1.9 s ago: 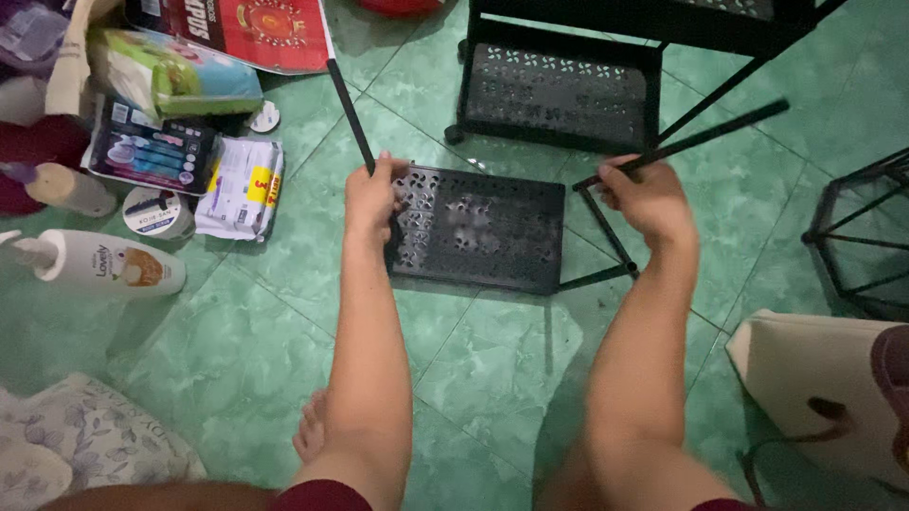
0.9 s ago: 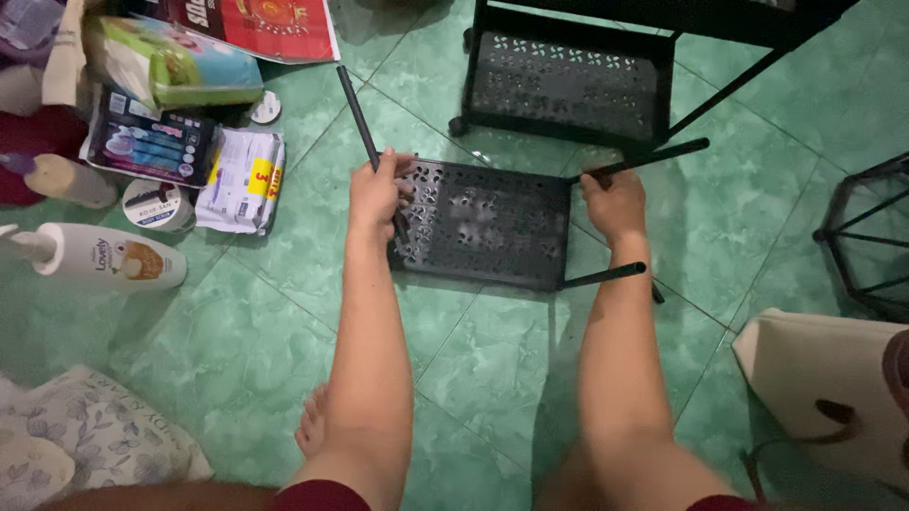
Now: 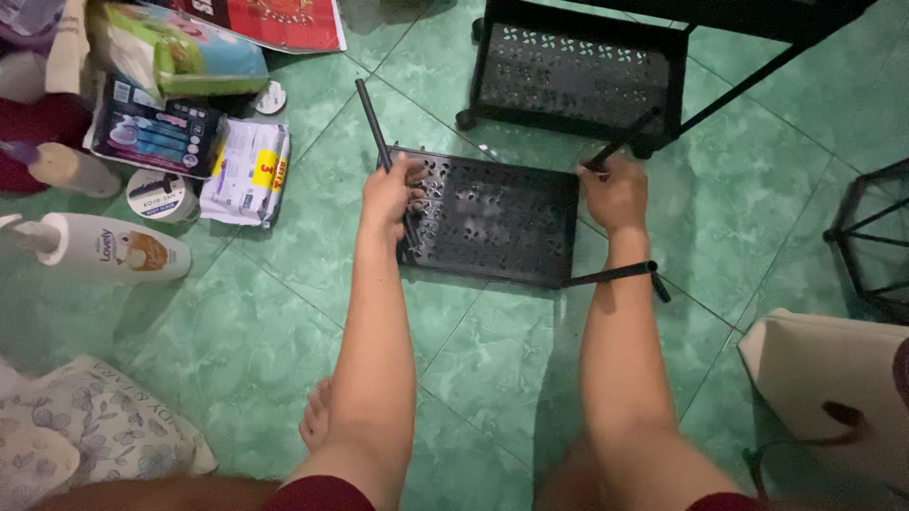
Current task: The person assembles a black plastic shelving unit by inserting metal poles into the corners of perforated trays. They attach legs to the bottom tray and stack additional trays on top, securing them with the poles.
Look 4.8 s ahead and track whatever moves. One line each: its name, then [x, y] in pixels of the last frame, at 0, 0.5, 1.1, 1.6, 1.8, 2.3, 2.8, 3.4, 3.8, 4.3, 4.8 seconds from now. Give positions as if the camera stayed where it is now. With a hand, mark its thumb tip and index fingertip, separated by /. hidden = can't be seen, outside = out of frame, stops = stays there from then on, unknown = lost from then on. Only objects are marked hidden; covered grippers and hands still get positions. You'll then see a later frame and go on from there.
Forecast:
black perforated tray with attached leg: [487, 220] [487, 218] [487, 220] [483, 220] [479, 221] [474, 220] [474, 219] [476, 219] [480, 220] [461, 218] [423, 224]
black metal pole: [621, 141] [621, 140] [629, 142] [628, 147] [630, 148] [628, 147] [629, 146] [625, 145] [629, 146] [612, 150] [563, 160]
black metal pole: [386, 162] [390, 168] [391, 171] [388, 173] [386, 172] [385, 174] [385, 173] [387, 168] [392, 173] [400, 182] [438, 179]
left hand: [403, 155]/[420, 166] [406, 162]/[423, 171] [404, 164]/[419, 173] [403, 167]/[417, 174] [403, 166]/[417, 173] [401, 166]/[417, 173] [401, 166]/[416, 171] [405, 165]/[418, 173] [407, 168]/[411, 178] [412, 181]/[393, 180] [451, 179]/[420, 149]
right hand: [581, 166]/[586, 163] [581, 167]/[588, 164] [635, 107]/[645, 85] [692, 61]/[644, 87] [691, 60]/[648, 91] [673, 65]/[633, 100] [673, 62]/[637, 101] [669, 64]/[637, 99] [661, 81]/[637, 116] [641, 88]/[614, 123] [584, 96]/[563, 138]

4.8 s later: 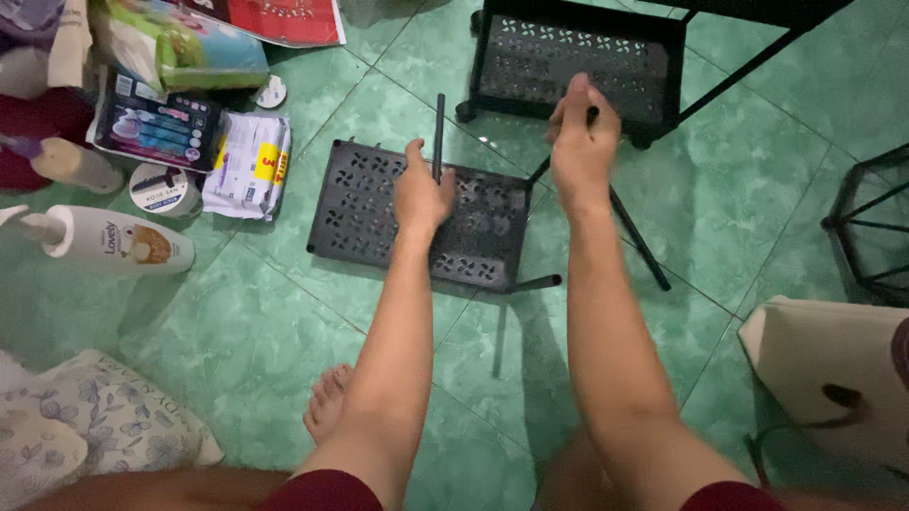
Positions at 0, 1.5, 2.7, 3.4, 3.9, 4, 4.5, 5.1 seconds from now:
black metal pole: [561, 148] [555, 157] [562, 157] [588, 126] [571, 151] [574, 151] [569, 162] [579, 157]
black metal pole: [436, 170] [488, 221] stops
left hand: [449, 170]/[417, 140] [519, 239]/[515, 183] stops
right hand: [582, 81]/[562, 126] [554, 93]/[547, 139] [556, 103]/[566, 143] [598, 54]/[593, 105] [590, 90]/[585, 135] [594, 90]/[591, 137] [584, 100]/[583, 146] [601, 94]/[603, 141]

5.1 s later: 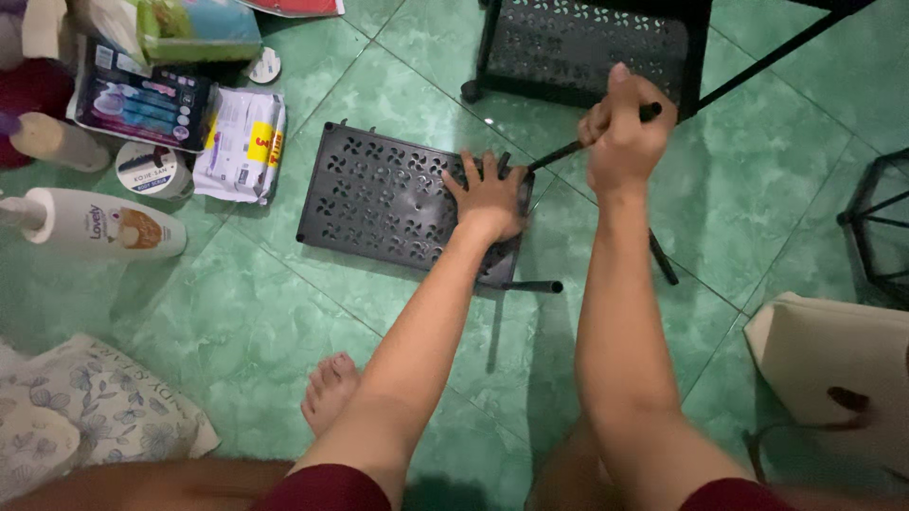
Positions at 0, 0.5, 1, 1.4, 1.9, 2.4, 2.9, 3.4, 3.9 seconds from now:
black metal pole: [592, 139] [584, 143] [573, 117] [570, 136] [577, 134] [579, 132] stops
left hand: [522, 226]/[521, 165] [528, 221]/[529, 165] [559, 150]/[554, 135] [565, 153]/[558, 139] [569, 155]/[562, 145] [569, 154]/[566, 141] [583, 145]/[586, 127] [575, 145]/[579, 132] [576, 150]/[582, 135]
right hand: [619, 71]/[618, 123] [597, 78]/[592, 126] [549, 108]/[573, 78] [653, 307]/[666, 286] [686, 311]/[694, 301] [708, 228]/[710, 227] outside outside outside

